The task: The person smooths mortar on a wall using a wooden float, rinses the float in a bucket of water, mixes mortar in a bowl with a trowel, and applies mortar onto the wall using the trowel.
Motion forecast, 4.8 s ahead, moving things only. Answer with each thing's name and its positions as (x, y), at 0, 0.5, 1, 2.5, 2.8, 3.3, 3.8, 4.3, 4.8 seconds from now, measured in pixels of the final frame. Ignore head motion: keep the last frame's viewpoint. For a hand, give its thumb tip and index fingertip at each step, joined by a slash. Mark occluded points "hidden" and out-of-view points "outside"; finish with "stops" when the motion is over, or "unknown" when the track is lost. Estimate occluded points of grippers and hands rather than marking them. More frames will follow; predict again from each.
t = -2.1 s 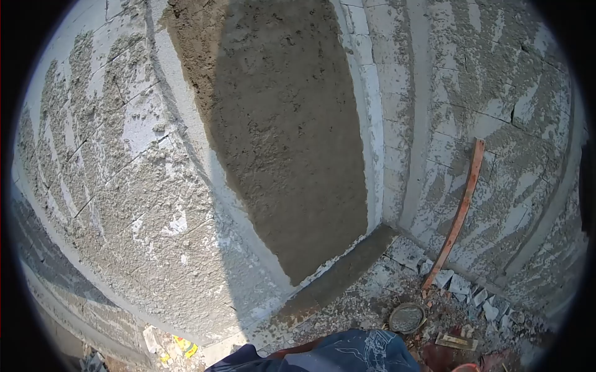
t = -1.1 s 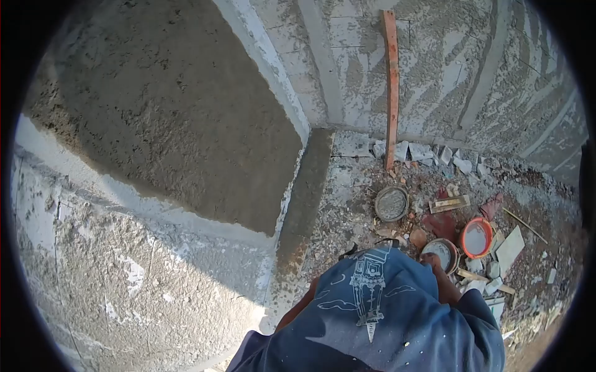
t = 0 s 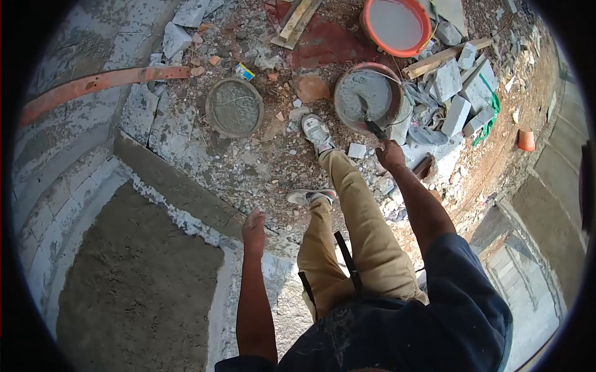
wooden plastering float: (297, 20) (297, 20) (297, 20) hidden (305, 38) (251, 202) (258, 227) (257, 221) (254, 216)
metal trowel with black handle: (369, 119) (371, 112) (320, 33) (406, 85) (417, 105) (251, 92) (236, 112) (253, 138) (231, 128)
left hand: (260, 214)/(257, 209) (321, 166)/(315, 162) (390, 192)/(381, 177) (297, 23)/(288, 16) (302, 47)/(298, 49) (251, 220)/(256, 218) (259, 237)/(265, 235) (257, 233)/(262, 231) (253, 226)/(259, 223)
right hand: (377, 150)/(381, 142) (376, 133)/(380, 127) (321, 55)/(326, 48) (413, 104)/(414, 90) (424, 130)/(426, 119) (277, 103)/(269, 96) (260, 123)/(255, 116) (255, 153)/(260, 145) (241, 130)/(234, 136)

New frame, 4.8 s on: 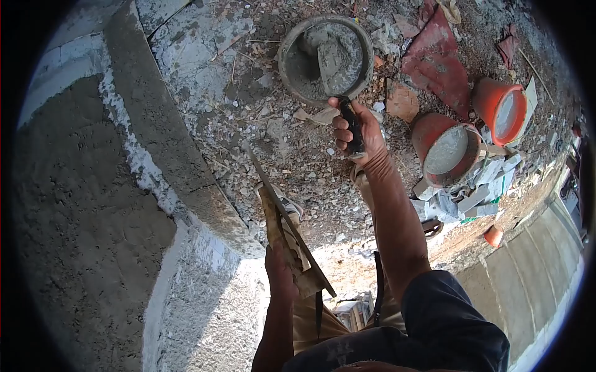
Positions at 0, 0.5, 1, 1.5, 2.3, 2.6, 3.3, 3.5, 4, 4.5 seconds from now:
wooden plastering float: (287, 231) (294, 229) (293, 220) (256, 175) hidden hidden outside outside outside outside
metal trowel with black handle: (337, 88) (353, 70) (348, 82) (357, 98) hidden hidden hidden hidden hidden hidden
left hand: (277, 243)/(285, 240) (283, 241)/(290, 240) (283, 237)/(291, 237) (239, 199)/(259, 180) unknown
right hand: (351, 102)/(329, 102) (365, 89)/(369, 83) (340, 102)/(349, 99) (359, 111)/(356, 114) unknown

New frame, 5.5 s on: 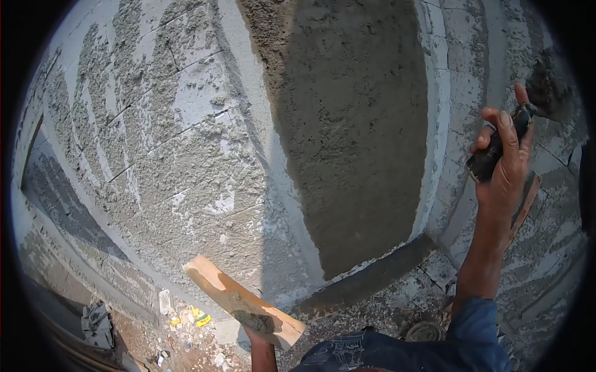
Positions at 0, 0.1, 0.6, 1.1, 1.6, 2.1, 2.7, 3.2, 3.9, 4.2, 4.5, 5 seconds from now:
wooden plastering float: (244, 305) (233, 318) (228, 315) (229, 282) (284, 283) (274, 293) (262, 305) (305, 219) (380, 37) (366, 11) (340, 1) (347, 3)
metal trowel with black handle: (531, 110) (557, 117) (300, 173) (301, 303) (313, 279) hidden (264, 248) (277, 249) (264, 236) (249, 235) (233, 234) (233, 210)
left hand: (239, 309)/(251, 302) (229, 319)/(239, 312) (225, 321)/(233, 312) (222, 288)/(241, 275) (274, 298)/(276, 302) (264, 316)/(265, 317) (261, 308)/(261, 304) (300, 273)/(299, 268) (273, 235)/(274, 244) (267, 225)/(271, 235) (255, 210)/(259, 219) (245, 205)/(250, 213)

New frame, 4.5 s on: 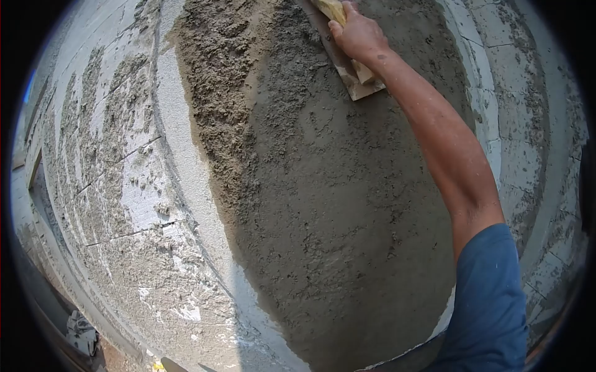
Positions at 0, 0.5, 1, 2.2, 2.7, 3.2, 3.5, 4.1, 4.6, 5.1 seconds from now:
wooden plastering float: (343, 37) (355, 39) (319, 29) (273, 39) (265, 26) (252, 32) (296, 36) (287, 32) (289, 23) (267, 32)
metal trowel with black handle: (175, 366) (181, 341) (179, 328) hidden hidden hidden hidden hidden hidden hidden
left hand: (205, 348)/(212, 355) (194, 339)/(202, 346) (190, 330)/(199, 337) unknown
right hand: (339, 24)/(353, 4) (342, 28)/(356, 6) (317, 27)/(332, 5) (272, 30)/(284, 7) (262, 19)/outside (244, 29)/(252, 3) (284, 31)/(294, 5) (285, 25)/(291, 3) (286, 16)/outside (257, 21)/(271, 8)

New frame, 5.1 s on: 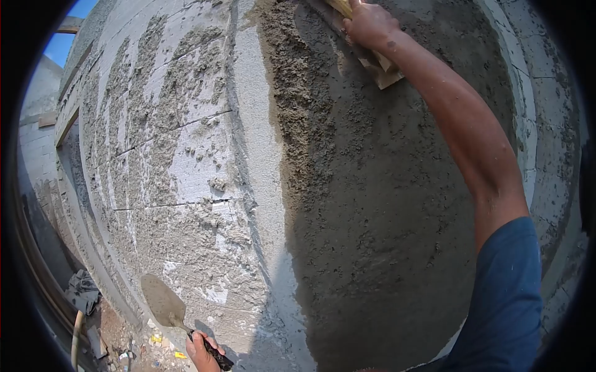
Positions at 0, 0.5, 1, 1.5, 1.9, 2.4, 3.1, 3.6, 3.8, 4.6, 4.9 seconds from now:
wooden plastering float: (354, 33) (353, 43) (417, 57) (382, 49) (391, 51) (390, 55) (339, 120) (325, 143) (336, 176) (333, 214) (322, 199)
metal trowel with black handle: hidden hidden hidden hidden hidden hidden (179, 317) (172, 327) (161, 334) (169, 342) (191, 316)
right hand: (347, 20)/(359, 10) (353, 36)/(357, 16) (416, 56)/(426, 45) (382, 33)/(387, 29) (391, 30)/(395, 25) (389, 35)/(392, 28) (359, 137)/(361, 116) (343, 164)/(349, 132) (366, 208)/(371, 174) (360, 265)/(362, 228) (343, 234)/(336, 196)

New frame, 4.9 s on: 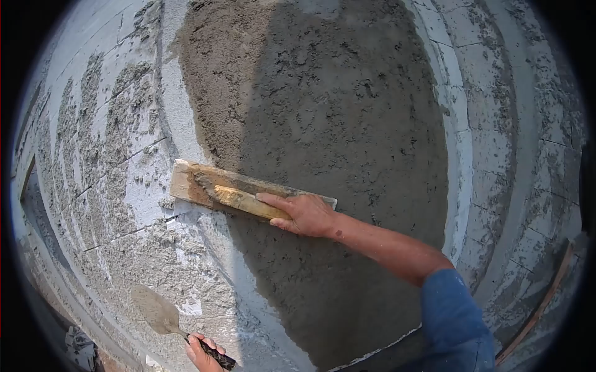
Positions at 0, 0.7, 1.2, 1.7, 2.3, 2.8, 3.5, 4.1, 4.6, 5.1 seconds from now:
wooden plastering float: (250, 197) (400, 42) (410, 47) (430, 63) (415, 140) (444, 148) (380, 153) (358, 225) (317, 243) (413, 270)
metal trowel with black handle: (172, 325) (160, 263) (158, 267) (156, 267) (155, 266) (156, 262) (170, 258) (120, 274) (161, 271) hidden
left hand: (186, 334)/(199, 336) (179, 264)/(169, 271) (179, 264)/(167, 269) (175, 267)/(166, 269) (178, 268)/(169, 264) (179, 263)/(170, 261) (191, 256)/(184, 262) (137, 285)/(131, 280) (173, 277)/(173, 274) (185, 273)/(179, 272)
right hand: (274, 222)/(261, 192) (405, 30)/(410, 25) (407, 25)/(412, 26) (433, 60)/(441, 59) (431, 155)/(438, 142) (448, 155)/(455, 149) (379, 137)/(379, 129) (357, 226)/(371, 217) (322, 281)/(338, 270) (421, 265)/(421, 269)

